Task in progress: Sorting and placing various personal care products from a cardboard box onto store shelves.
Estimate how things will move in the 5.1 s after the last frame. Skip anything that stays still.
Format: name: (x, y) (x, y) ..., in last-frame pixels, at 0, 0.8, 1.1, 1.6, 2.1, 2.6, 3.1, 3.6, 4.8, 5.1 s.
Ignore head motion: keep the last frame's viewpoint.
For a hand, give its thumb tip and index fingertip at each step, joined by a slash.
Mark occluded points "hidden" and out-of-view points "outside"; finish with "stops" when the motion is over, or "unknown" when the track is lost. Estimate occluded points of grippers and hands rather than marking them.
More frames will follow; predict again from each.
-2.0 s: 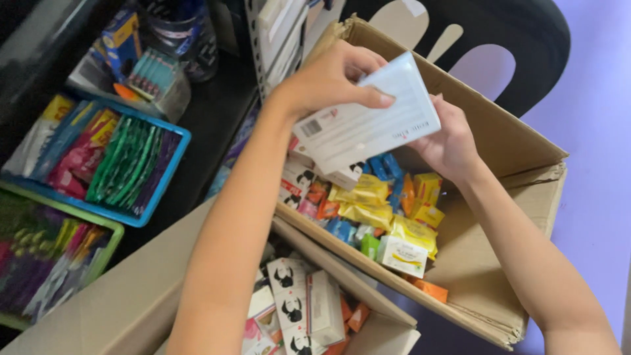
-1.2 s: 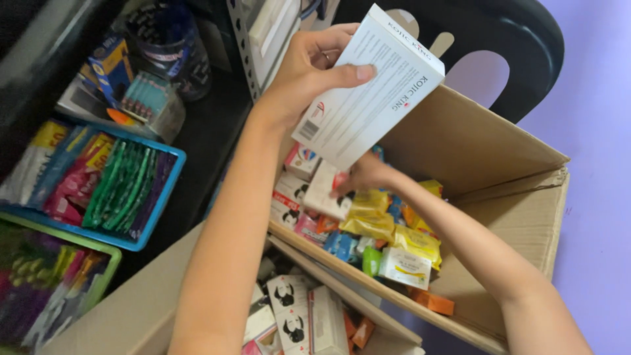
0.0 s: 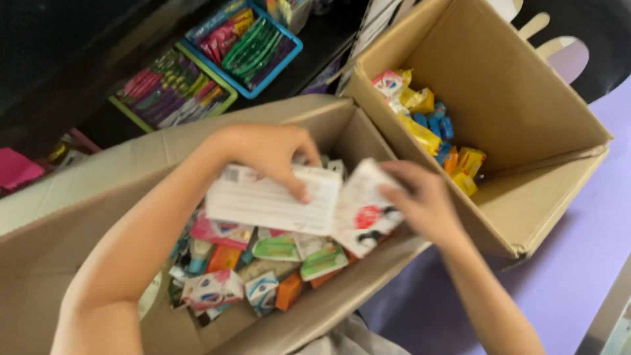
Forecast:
large white Kojic King soap box: (274, 200) (269, 265) stops
white Kojie San box with red circle: (367, 209) (348, 257) stops
blue soap box: hidden hidden hidden hidden hidden (543, 95) (561, 84) (584, 86) (596, 98) (599, 100)
yellow and white soap box: hidden (433, 115) (433, 115) (457, 112) (487, 109) (527, 104) (550, 92) (568, 90) (600, 87) (585, 92)
pink and white Safeguard soap box: (388, 84) (388, 84) (388, 84) (388, 84) (388, 84) (420, 83) (459, 83) (508, 82) (586, 83) (576, 89)
left hand: (302, 202)/(311, 179) (427, 106)/(435, 97) (408, 122)/(417, 113) (433, 138)/(457, 125) (435, 128)/(455, 120) (535, 104)/(527, 97) (381, 121)/(410, 103) (477, 103)/(504, 74) (421, 107)/(413, 113) (367, 126)/(380, 140)
right hand: (384, 190)/(383, 169) (478, 150)/(486, 144) (481, 155)/(489, 142) (497, 143)/(502, 127) (495, 147)/(502, 133) (499, 129)/(550, 89) (520, 113)/(579, 86) (531, 110)/(595, 80) (538, 113)/(593, 86) (526, 115)/(584, 83)

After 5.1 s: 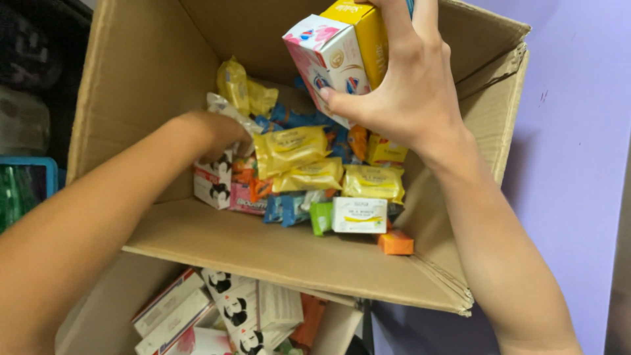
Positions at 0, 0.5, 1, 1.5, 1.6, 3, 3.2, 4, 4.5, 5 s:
blue soap box: (410, 8) outside outside outside outside hidden hidden hidden hidden hidden
yellow and white soap box: (363, 35) (356, 26) (350, 39) outside outside hidden hidden hidden hidden hidden
pink and white Safeguard soap box: (325, 69) (318, 62) (311, 133) outside hidden hidden hidden hidden hidden hidden
Kojie San soap pack with red SAVE band: (213, 180) (220, 162) hidden outside outside hidden hidden hidden hidden hidden
yellow Dr. Kaufmann soap box: (387, 151) (387, 151) (387, 151) (387, 151) (387, 151) (387, 151) (387, 151) (403, 128) (396, 79) (379, 72)
yellow Dr. Kaufmann soap box: (371, 130) (371, 130) (371, 130) (371, 130) (371, 130) hidden hidden (426, 119) (436, 77) (424, 76)
white soap box with yellow swoosh: (359, 215) (359, 215) (359, 215) (359, 215) (359, 215) (359, 215) (359, 215) (359, 215) (370, 182) (345, 131)
yellow soap packet: (291, 150) (291, 150) (291, 150) (291, 150) (291, 150) (291, 150) (291, 150) (323, 88) (285, 104) (285, 104)
yellow soap packet: (373, 183) (373, 183) hidden hidden hidden (401, 163) (395, 160) (255, 65) (310, 70) (310, 70)
left hand: (207, 159)/(239, 156) (220, 153)/(220, 126) outside outside outside (385, 175)/(383, 149) (384, 183)/(374, 154) (305, 81)/(300, 64) (347, 172)/(334, 157) (331, 155)/(335, 113)
right hand: (329, 90)/outside (329, 86)/outside (332, 145)/(353, 41) outside outside (398, 146)/(373, 98) (398, 141)/(367, 99) (415, 130)/(396, 115) (415, 89)/(394, 58) (403, 85)/(378, 43)

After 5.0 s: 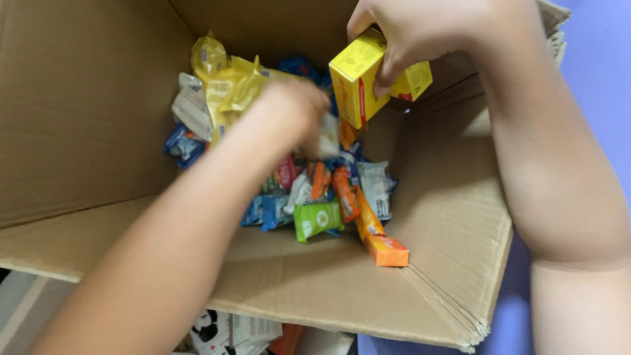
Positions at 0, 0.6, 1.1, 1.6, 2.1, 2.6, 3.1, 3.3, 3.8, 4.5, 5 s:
yellow Dr. Kaufmann soap box: (359, 79) (349, 67) (317, 102) outside (229, 321) stops
yellow Dr. Kaufmann soap box: (412, 81) (399, 68) (349, 110) outside (233, 324) stops
white soap box with yellow swoosh: (325, 136) (244, 36) outside outside outside stops
small orange soap box: (387, 250) (387, 250) (387, 250) (387, 250) (387, 250) (387, 250) (439, 245) (428, 248) hidden hidden hidden
yellow soap packet: (246, 87) (246, 87) (246, 87) (246, 87) (246, 87) (246, 87) (319, 83) (321, 88) (385, 84) stops
yellow soap packet: (256, 138) (256, 138) (256, 138) (256, 138) (256, 138) (256, 138) (256, 138) (256, 138) (319, 110) (319, 79) (319, 79)
yellow soap packet: (285, 70) (285, 70) (285, 70) (285, 70) (285, 70) (285, 70) (285, 70) (285, 70) (293, 65) (344, 55) (336, 49)
white soap packet: (193, 106) (193, 106) (193, 106) (193, 106) (193, 106) (193, 106) (193, 106) (193, 106) (193, 106) (292, 52) (298, 80)
left hand: (308, 163)/(316, 116) (251, 78)/(241, 38) (147, 130)/(66, 76) outside (146, 325)/(138, 304) (325, 165)/(326, 154) (307, 95)/(266, 37) (313, 106)/(282, 65) (278, 60)/(257, 35) (346, 89)/(335, 85) (279, 120)/(276, 104)
right hand: (386, 94)/(361, 44) (366, 93)/(340, 36) (337, 114)/(318, 83) outside (232, 327)/(209, 309) (441, 233)/(388, 203) (444, 250)/(415, 251) (448, 261)/(398, 249) (405, 199)/(374, 199) (381, 132)/(368, 124) (411, 135)/(381, 123)

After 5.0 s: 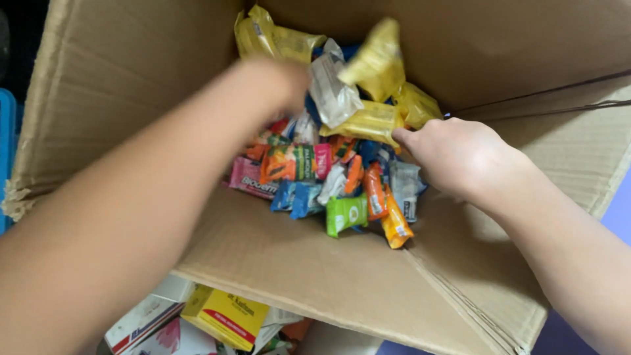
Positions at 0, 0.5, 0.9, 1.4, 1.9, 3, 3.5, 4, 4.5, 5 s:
small orange soap box: hidden hidden (412, 146) (408, 149) (404, 145) (394, 91) outside outside stops
yellow soap packet: (377, 61) (363, 48) (363, 48) (363, 48) (363, 48) hidden hidden hidden hidden hidden
small green soap packet: (347, 214) (366, 227) (341, 210) (341, 210) (345, 209) (314, 187) hidden hidden hidden hidden
small orange and green soap packet: (288, 163) (288, 163) (267, 114) (223, 48) (236, 50) hidden hidden hidden hidden hidden
small white soap packet: (332, 183) (339, 176) (346, 170) (323, 121) (296, 60) hidden hidden hidden hidden hidden
left hand: (296, 115)/(295, 98) (354, 223)/(348, 155) (335, 178)/(337, 153) (308, 98)/(320, 73) (322, 210)/(355, 190) outside outside outside outside outside
right hand: (433, 160)/(403, 139) (424, 151)/(404, 133) (436, 147)/(406, 125) (429, 148)/(411, 139) (427, 147)/(404, 130) (404, 112)/(411, 83) outside (112, 350)/(96, 316) outside outside/(2, 353)

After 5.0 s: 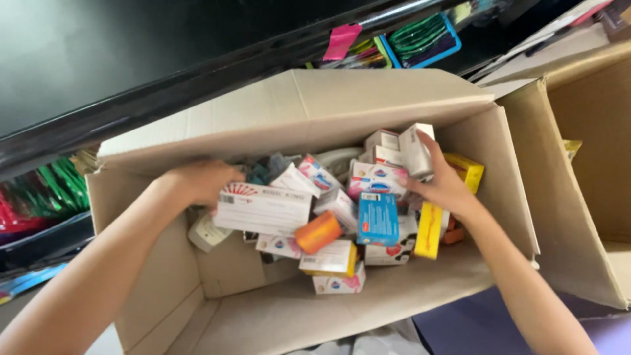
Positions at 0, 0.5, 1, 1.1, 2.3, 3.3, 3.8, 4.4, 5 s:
large white Kojic King soap box: (263, 209) (240, 222) stops
Kojie San soap pack with red SAVE band: (294, 181) (277, 201) (278, 193) (275, 192) (273, 186) stops
white soap box with yellow swoosh: (417, 151) (324, 201) (328, 170) stops
pink and white Safeguard soap box: (319, 176) (319, 176) (319, 176) (319, 176) (309, 168) (199, 101) outside outside outside
pink and white Safeguard soap box: (378, 178) (364, 185) (353, 192) (355, 190) (335, 189) (410, 176) outside outside outside
left hand: (218, 209)/(239, 189) (269, 189)/(277, 174) (271, 189)/(276, 162) (263, 189)/(269, 166) (301, 166)/(295, 125) (209, 109)/(157, 37) outside outside outside
right hand: (405, 177)/(419, 131) (348, 214)/(334, 182) (358, 214)/(355, 179) (363, 208)/(360, 178) (337, 187)/(342, 182) (429, 197)/(405, 149) outside outside outside

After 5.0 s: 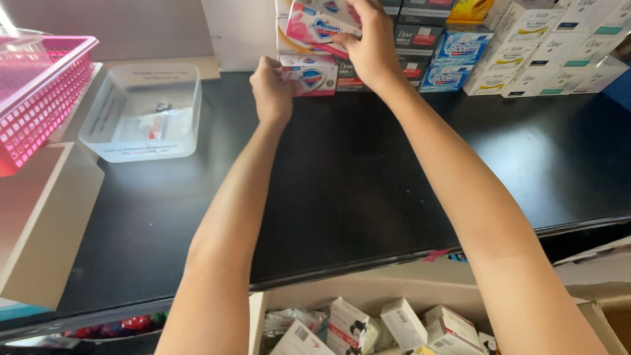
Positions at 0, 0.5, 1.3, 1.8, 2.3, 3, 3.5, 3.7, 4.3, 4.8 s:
pink and white Safeguard soap box: (309, 77) (320, 78) (320, 70) (313, 66) hidden hidden hidden hidden hidden hidden
pink and white Safeguard soap box: (323, 26) (314, 38) (316, 30) (308, 34) hidden hidden hidden hidden hidden hidden
left hand: (298, 85)/(278, 67) (314, 75)/(283, 38) (298, 52)/(279, 30) (284, 42)/(258, 22) (535, 269)/(515, 241) outside/(471, 325) (422, 351)/(442, 322) (430, 346)/(451, 319) outside outside
right hand: (331, 34)/outside (339, 40)/(324, 16) (337, 74)/(343, 48) (364, 89)/(371, 60) outside/(509, 341) outside outside outside outside outside

